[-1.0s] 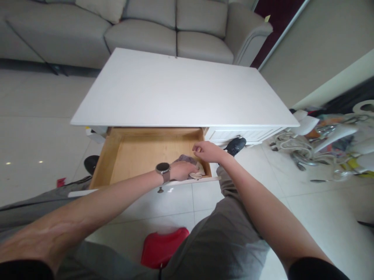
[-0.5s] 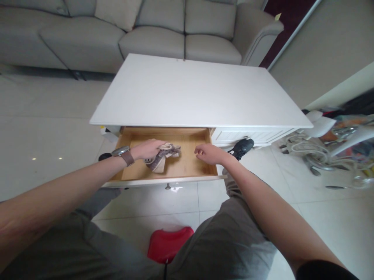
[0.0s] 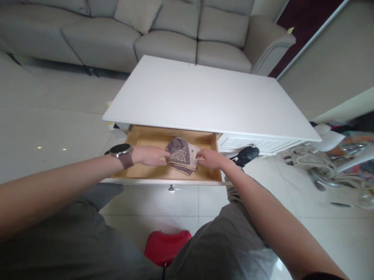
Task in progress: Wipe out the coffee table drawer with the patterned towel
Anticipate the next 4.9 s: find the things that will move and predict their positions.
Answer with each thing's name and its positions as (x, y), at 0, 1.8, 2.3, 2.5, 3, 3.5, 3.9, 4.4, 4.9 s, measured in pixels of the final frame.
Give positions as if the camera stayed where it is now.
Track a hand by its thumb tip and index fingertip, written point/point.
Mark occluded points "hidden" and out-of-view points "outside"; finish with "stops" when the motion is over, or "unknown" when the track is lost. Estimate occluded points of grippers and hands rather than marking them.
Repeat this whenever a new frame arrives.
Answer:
patterned purple and beige towel: (182, 156) (177, 139) (178, 143) (183, 142) (174, 148) (175, 148) (175, 146) (178, 146) (159, 177)
left hand: (161, 164)/(166, 160) (157, 141)/(152, 148) (161, 145)/(165, 123) (161, 144)/(166, 134) (169, 146)/(166, 150) (169, 144)/(167, 150) (177, 162)/(186, 156) (150, 151)/(145, 157) (111, 168)/(112, 164)
right hand: (199, 162)/(195, 159) (183, 132)/(176, 137) (190, 136)/(186, 137) (194, 135)/(192, 137) (179, 141)/(184, 134) (183, 147)/(182, 136) (187, 136)/(178, 137) (183, 153)/(179, 149) (165, 183)/(161, 179)

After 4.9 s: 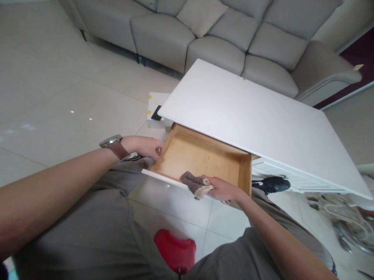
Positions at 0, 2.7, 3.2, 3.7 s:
patterned purple and beige towel: (196, 184) (255, 185) (244, 184) (220, 165)
left hand: (156, 162)/(156, 158) (176, 178)/(182, 169) (166, 187)/(169, 185) (166, 188)/(169, 184)
right hand: (202, 193)/(196, 186) (267, 189)/(252, 193) (251, 187)/(238, 181) (216, 170)/(212, 160)

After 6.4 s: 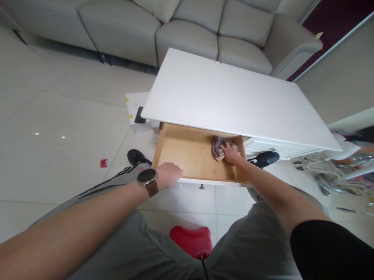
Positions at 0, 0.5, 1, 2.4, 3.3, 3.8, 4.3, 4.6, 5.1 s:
patterned purple and beige towel: (222, 149) (194, 147) (234, 160) (176, 143) (240, 150) (219, 147) (177, 142) (165, 138) (165, 143)
wooden drawer with white front: (200, 157) (202, 159) (203, 150) (206, 145) stops
left hand: (174, 184)/(175, 182) (176, 172)/(176, 170) (180, 155)/(174, 156) (148, 143)/(153, 142) (162, 144)/(164, 144) (153, 142)/(158, 136) (155, 128)/(155, 130) (156, 115)/(156, 114) (163, 122)/(163, 122)
right hand: (223, 152)/(218, 148) (198, 148)/(193, 144) (242, 164)/(230, 158) (168, 151)/(164, 137) (238, 156)/(241, 145) (215, 153)/(216, 144) (171, 148)/(168, 136) (156, 146)/(149, 143) (168, 153)/(164, 153)

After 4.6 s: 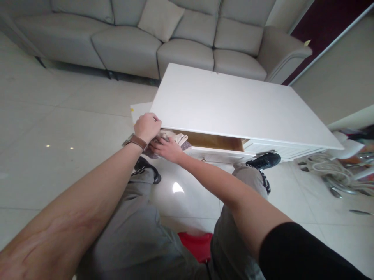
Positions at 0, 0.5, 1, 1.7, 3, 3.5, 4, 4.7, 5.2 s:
patterned purple and beige towel: (168, 143) (168, 148) (220, 151) hidden (249, 147) (259, 140) (282, 135) (229, 150) (202, 148)
wooden drawer with white front: (203, 147) (203, 147) (203, 147) (211, 147) hidden (210, 147) (210, 146) (210, 146) (210, 142)
left hand: (158, 122)/(158, 122) (165, 129)/(165, 128) (166, 138)/(168, 137) (170, 147)/(169, 146) unknown
right hand: (159, 150)/(152, 149) (170, 157)/(167, 157) (227, 160)/(222, 163) unknown

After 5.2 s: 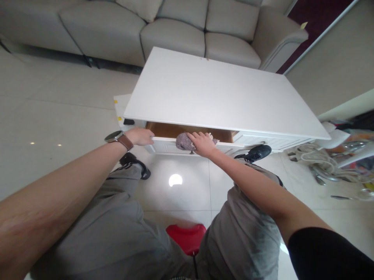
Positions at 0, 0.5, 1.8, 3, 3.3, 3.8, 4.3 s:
patterned purple and beige towel: (189, 142) (200, 143) (209, 142) stops
right hand: (195, 148)/(187, 134) (209, 147)/(200, 135) (214, 147)/(209, 138) stops

